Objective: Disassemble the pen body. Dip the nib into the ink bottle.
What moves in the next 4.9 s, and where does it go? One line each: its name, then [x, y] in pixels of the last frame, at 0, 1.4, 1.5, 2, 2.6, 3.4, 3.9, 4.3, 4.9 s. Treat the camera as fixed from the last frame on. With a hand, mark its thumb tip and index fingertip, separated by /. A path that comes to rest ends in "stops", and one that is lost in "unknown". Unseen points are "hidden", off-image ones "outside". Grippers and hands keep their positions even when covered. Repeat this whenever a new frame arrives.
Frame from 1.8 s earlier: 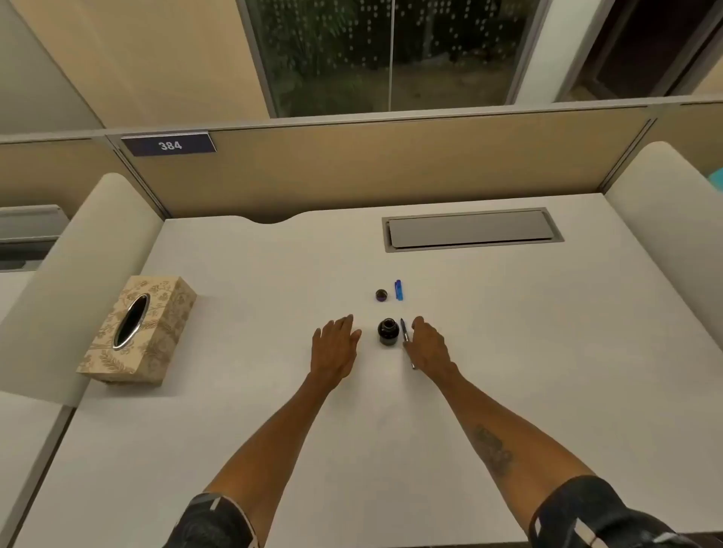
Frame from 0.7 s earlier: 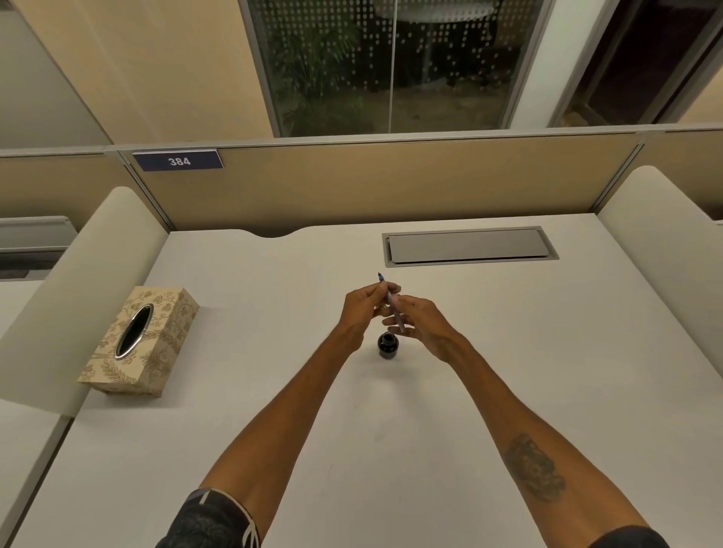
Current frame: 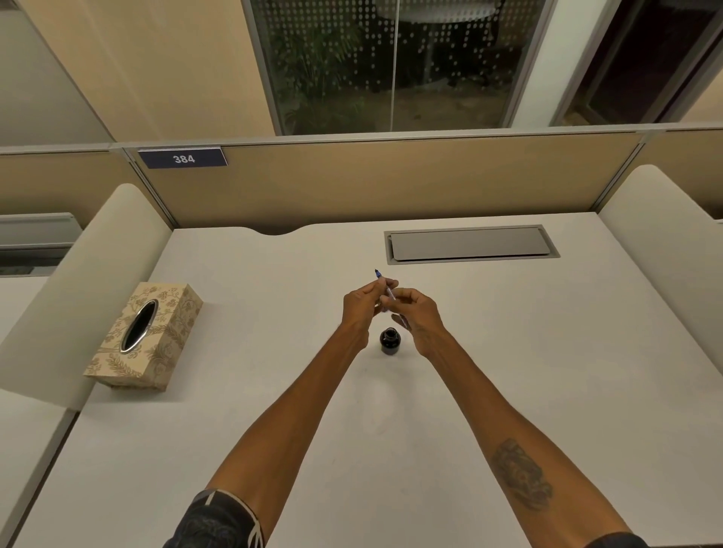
blue pen nib section with red-tipped converter: [383, 282] [381, 274] [382, 275] [383, 274] [373, 269] [397, 292] [411, 311] [401, 320] [396, 325]
silver-grey pen barrel: [402, 315] [404, 305] [403, 304] [403, 301] [404, 315] [432, 322] [451, 312] [431, 311] [416, 314]
left hand: [383, 282]/[393, 288] [380, 273]/[392, 278] [379, 274]/[392, 278] [380, 273]/[393, 277] [365, 262]/[376, 264] [388, 293]/[393, 292] [384, 334]/[375, 311] [395, 346]/[387, 321] [398, 330]/[392, 325]
right hand: [383, 296]/[387, 296] [389, 285]/[385, 288] [389, 287]/[386, 288] [392, 283]/[385, 290] [403, 299]/[390, 299] [424, 295]/[418, 296] [439, 303]/[433, 304] [418, 305]/[418, 309] [403, 310]/[407, 317]

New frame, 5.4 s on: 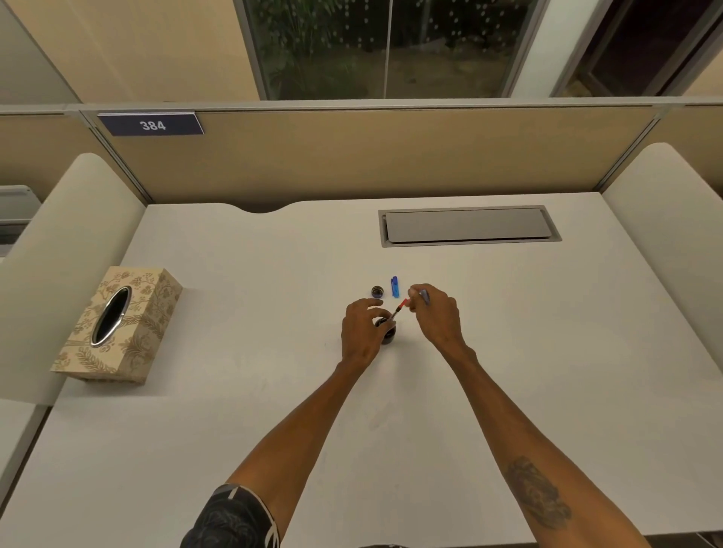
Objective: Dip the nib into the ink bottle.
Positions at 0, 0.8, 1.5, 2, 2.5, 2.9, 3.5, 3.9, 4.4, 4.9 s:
right hand: [416, 289]/[413, 293] [404, 304]/[407, 301] [398, 304]/[409, 306] [398, 304]/[409, 305] [399, 307]/[407, 306] [398, 312]/[407, 306] [396, 304]/[408, 307] [399, 303]/[408, 309] [397, 310]/[408, 306] [400, 309]/[405, 309]

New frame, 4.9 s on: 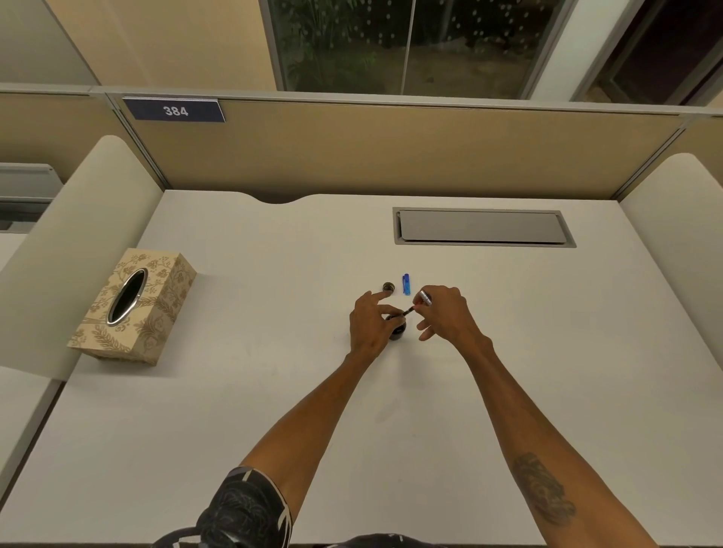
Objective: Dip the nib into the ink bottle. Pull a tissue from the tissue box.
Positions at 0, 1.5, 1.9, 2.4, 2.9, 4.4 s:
blue pen nib section with red-tipped converter: [407, 312] [410, 309] [411, 308] [416, 310] [403, 286] [232, 304]
silver-grey pen barrel: [426, 298] [430, 292] [432, 291] [454, 297] [442, 325] [295, 289]
left hand: [401, 317]/[398, 313] [395, 334]/[383, 311] [393, 334]/[381, 311] [392, 326]/[373, 306] [389, 303]/[389, 292] [227, 297]/[232, 293]
right hand: [412, 306]/[418, 306] [418, 295]/[421, 300] [418, 296]/[423, 300] [443, 300]/[439, 301] [426, 305]/[420, 300] [269, 275]/[268, 278]

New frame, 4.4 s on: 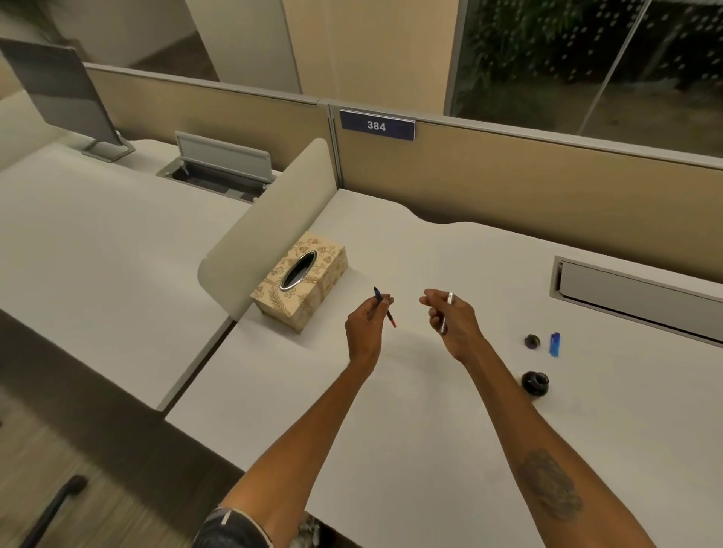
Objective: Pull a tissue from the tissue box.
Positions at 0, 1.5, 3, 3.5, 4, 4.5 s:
blue pen nib section with red-tipped converter: [385, 307] [306, 294] stops
left hand: [385, 300]/[387, 297] [304, 288]/[306, 285] stops
right hand: [427, 292]/[422, 294] [303, 265]/[308, 264] [299, 271]/[306, 269] [304, 264]/[306, 264] [302, 270]/[306, 266] [296, 279]/[303, 280]

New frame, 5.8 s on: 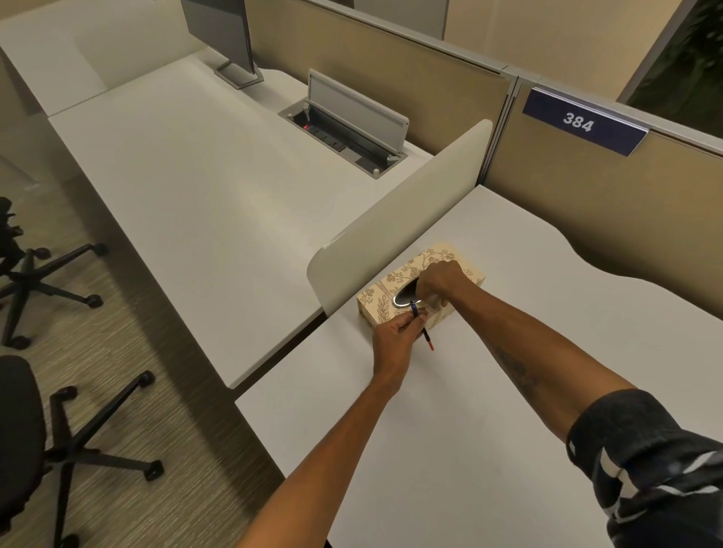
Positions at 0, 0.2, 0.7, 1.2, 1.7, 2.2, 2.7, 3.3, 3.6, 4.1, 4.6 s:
right hand: [426, 289]/[429, 291] [423, 287]/[430, 288] [427, 291]/[430, 289] [429, 280]/[429, 285] [436, 276]/[431, 275] [425, 289]/[428, 271] [430, 286]/[428, 276] [424, 282]/[431, 284] stops

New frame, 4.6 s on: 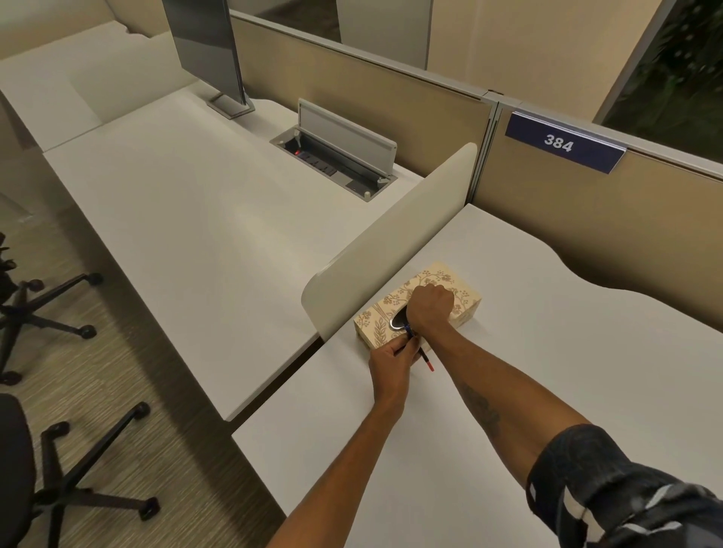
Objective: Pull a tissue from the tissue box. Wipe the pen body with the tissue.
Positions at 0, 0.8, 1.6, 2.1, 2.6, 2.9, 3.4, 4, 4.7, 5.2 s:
blue pen nib section with red-tipped converter: [420, 350] [420, 351] [421, 351] [418, 348] [418, 347] [420, 351] [480, 357] outside outside outside
silver-grey pen barrel: hidden hidden hidden hidden [430, 309] [482, 264] [578, 309] outside outside outside
white tissue: hidden hidden hidden [407, 316] [419, 306] [427, 274] [504, 283] outside outside outside
left hand: [416, 340]/[410, 333] [416, 341]/[409, 333] [415, 343]/[410, 335] [416, 340]/[412, 335] [418, 340]/[411, 334] [419, 342]/[415, 336] [490, 353]/[492, 359] outside outside outside
right hand: [420, 306]/[422, 305] [421, 307]/[421, 307] [422, 304]/[422, 305] [429, 302]/[426, 302] [441, 292]/[438, 289] [472, 262]/[471, 264] [568, 308]/[558, 311] outside outside outside

